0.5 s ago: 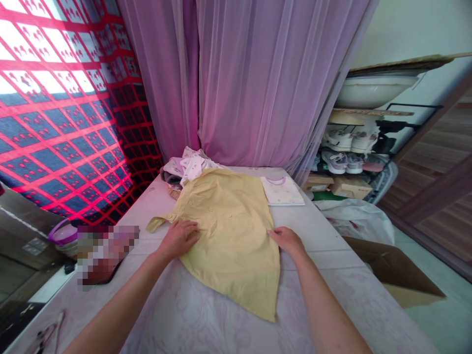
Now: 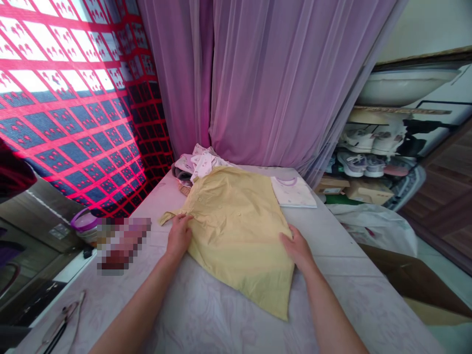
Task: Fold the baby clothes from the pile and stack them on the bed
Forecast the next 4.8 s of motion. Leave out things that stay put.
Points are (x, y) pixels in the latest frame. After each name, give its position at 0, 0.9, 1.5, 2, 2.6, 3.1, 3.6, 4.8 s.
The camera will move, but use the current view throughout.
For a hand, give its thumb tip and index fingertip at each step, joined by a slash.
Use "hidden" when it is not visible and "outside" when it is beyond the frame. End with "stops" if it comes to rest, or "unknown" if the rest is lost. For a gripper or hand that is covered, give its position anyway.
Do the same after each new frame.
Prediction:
left hand: (186, 229)/(193, 218) (200, 235)/(204, 232) (197, 237)/(197, 241) (197, 216)/(190, 209) (198, 205)/(197, 205) (231, 231)/(233, 230) (231, 256)/(226, 256) (230, 230)/(229, 220)
right hand: (281, 232)/(286, 224) (299, 240)/(306, 234) (275, 246)/(271, 241) (308, 243)/(306, 237) (295, 223)/(296, 225) (255, 234)/(250, 235) (247, 257)/(247, 261) (281, 239)/(282, 228)

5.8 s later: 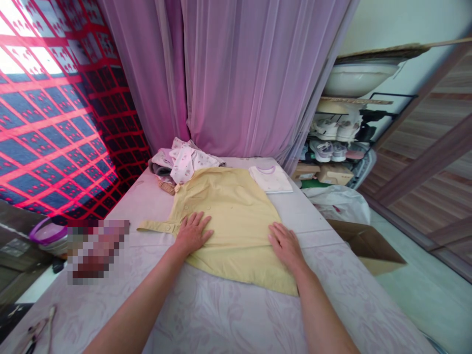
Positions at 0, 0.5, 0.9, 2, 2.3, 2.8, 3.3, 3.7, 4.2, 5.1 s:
yellow baby pinafore dress: (228, 215) (228, 215) (228, 215) (230, 220) (227, 216) (227, 216) (228, 213) (227, 206) stops
left hand: (211, 231)/(210, 218) (212, 231)/(210, 218) (212, 232)/(210, 219) (198, 255)/(198, 258) (199, 236)/(194, 243) (200, 262)/(203, 258) (198, 247)/(199, 250) (204, 223)/(200, 209) (199, 219)/(198, 208) (197, 218)/(194, 210)
right hand: (272, 235)/(267, 227) (271, 234)/(268, 229) (271, 233)/(268, 229) (278, 233)/(275, 225) (268, 286)/(257, 252) (302, 270)/(298, 271) (293, 244)/(287, 248) (273, 211)/(273, 215) (278, 220)/(278, 220) (278, 222)/(280, 215)

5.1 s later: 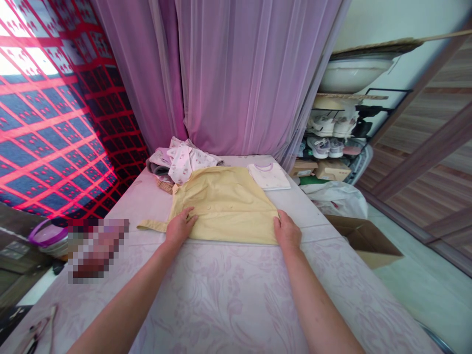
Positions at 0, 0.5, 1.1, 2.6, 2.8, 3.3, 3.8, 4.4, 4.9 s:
left hand: (196, 216)/(193, 209) (196, 217)/(193, 210) (232, 240)/(228, 224) (195, 234)/(203, 226) (180, 228)/(190, 224) (171, 240)/(182, 234) (173, 195)/(175, 211) (166, 192)/(166, 185) (162, 218)/(157, 223)
right hand: (277, 218)/(278, 212) (275, 218)/(276, 218) (238, 234)/(237, 220) (271, 234)/(261, 227) (270, 237)/(260, 230) (269, 243)/(259, 243) stops

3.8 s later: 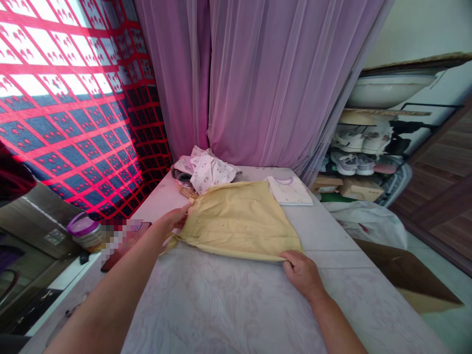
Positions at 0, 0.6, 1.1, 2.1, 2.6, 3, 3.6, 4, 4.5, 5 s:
left hand: (195, 202)/(194, 216) (188, 198)/(188, 191) (182, 222)/(177, 226) (210, 241)/(213, 240) (231, 266)/(232, 246) (241, 256)/(243, 242) (246, 259)/(247, 242) (248, 262)/(247, 242) (240, 260)/(233, 237) (242, 254)/(236, 239)
right hand: (289, 261)/(278, 258) (290, 261)/(279, 258) (288, 262)/(277, 259) (279, 267)/(276, 267) (261, 251)/(253, 246) (256, 264)/(255, 245) (297, 239)/(296, 241) (280, 240)/(274, 231) (278, 256)/(277, 241) (282, 256)/(281, 241)

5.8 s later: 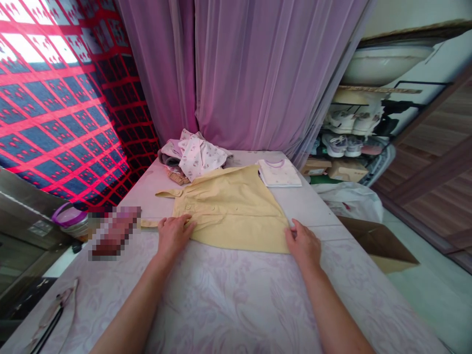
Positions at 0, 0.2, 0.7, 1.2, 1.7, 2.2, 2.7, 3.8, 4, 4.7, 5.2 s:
left hand: (194, 222)/(191, 219) (192, 221)/(190, 225) (189, 230)/(188, 225) (185, 234)/(186, 221) (187, 234)/(186, 224) (192, 229)/(188, 230) (212, 236)/(214, 225) (220, 243)/(216, 224) (217, 241)/(216, 224) (245, 244)/(243, 230) (219, 240)/(220, 227)
right hand: (290, 229)/(292, 221) (291, 230)/(290, 225) (292, 237)/(289, 228) (290, 236)/(289, 227) (289, 236)/(288, 226) (290, 234)/(289, 224) (292, 236)/(290, 224) (268, 234)/(270, 221) (226, 238)/(227, 222) unknown

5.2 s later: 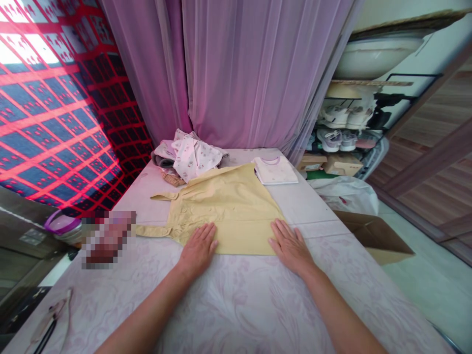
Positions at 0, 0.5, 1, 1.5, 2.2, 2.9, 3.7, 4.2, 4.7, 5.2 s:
left hand: (216, 242)/(217, 228) (195, 229)/(194, 229) (199, 224)/(194, 227) (198, 222)/(191, 229) (198, 222)/(190, 226) (210, 243)/(210, 227) (209, 258)/(212, 240) (211, 261)/(213, 241) stops
right hand: (272, 239)/(271, 224) (272, 238)/(271, 224) (262, 228)/(262, 215) unknown

